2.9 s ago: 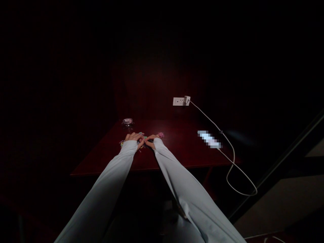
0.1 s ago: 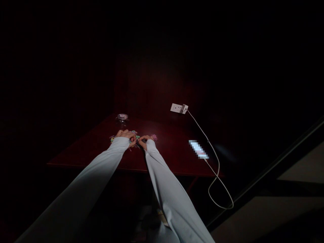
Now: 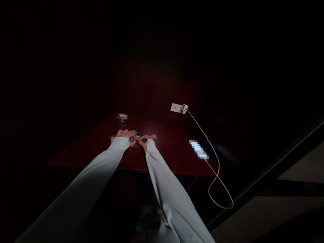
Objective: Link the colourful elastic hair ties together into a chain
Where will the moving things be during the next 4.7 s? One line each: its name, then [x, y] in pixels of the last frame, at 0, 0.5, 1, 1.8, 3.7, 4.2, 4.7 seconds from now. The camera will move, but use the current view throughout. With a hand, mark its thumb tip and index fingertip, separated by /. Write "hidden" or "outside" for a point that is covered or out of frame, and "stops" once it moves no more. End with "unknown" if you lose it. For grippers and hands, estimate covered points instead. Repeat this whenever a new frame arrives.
right hand: [138, 141]/[138, 141] [137, 141]/[138, 142] [137, 141]/[137, 141] [138, 139]/[138, 139] [142, 134]/[143, 140] [141, 135]/[142, 135] [135, 137]/[137, 140]

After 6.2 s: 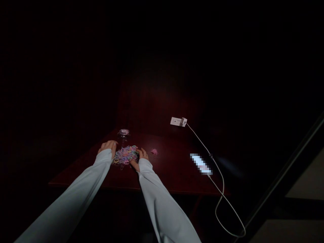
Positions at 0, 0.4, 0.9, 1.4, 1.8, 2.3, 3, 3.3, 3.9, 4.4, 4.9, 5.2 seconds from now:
left hand: [115, 145]/[119, 145] [102, 138]/[112, 145] [94, 138]/[106, 142] unknown
right hand: [131, 160]/[136, 150] [119, 168]/[118, 158] [123, 159]/[123, 152] [136, 153]/[137, 146] [125, 158]/[122, 155] [123, 160]/[125, 151] [136, 156]/[134, 153] [137, 156]/[134, 151] [138, 156]/[134, 152] [125, 163]/[122, 158] [133, 155]/[130, 152] [130, 158]/[128, 153]

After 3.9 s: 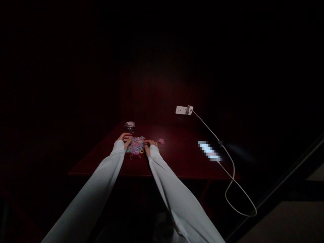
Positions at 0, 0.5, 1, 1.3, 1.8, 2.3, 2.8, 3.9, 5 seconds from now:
left hand: [131, 139]/[130, 136] [131, 141]/[127, 141] [130, 138]/[130, 138] [132, 141]/[133, 138] [130, 140]/[132, 139] [127, 138]/[129, 137] [121, 136]/[125, 137] [118, 142]/[122, 140] [134, 148]/[137, 141]
right hand: [146, 146]/[142, 143] [135, 154]/[131, 149] [141, 146]/[138, 143] [139, 148]/[136, 144] [140, 147]/[139, 142] [145, 142]/[143, 139] [140, 131]/[136, 140] [154, 147]/[148, 145] [145, 150]/[141, 149]

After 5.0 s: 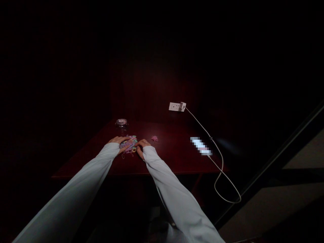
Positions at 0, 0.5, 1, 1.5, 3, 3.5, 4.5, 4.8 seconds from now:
left hand: [127, 145]/[129, 139] [124, 140]/[126, 137] [120, 137]/[123, 134] [121, 138]/[125, 137] [124, 141]/[125, 140] [124, 142]/[125, 142] [122, 138]/[121, 141] [122, 138]/[122, 140]
right hand: [138, 147]/[134, 147] [135, 149]/[130, 147] [134, 149]/[131, 146] [135, 149]/[133, 144] [132, 142]/[130, 142] [133, 144]/[130, 143] [128, 150]/[125, 147] [128, 149]/[126, 145]

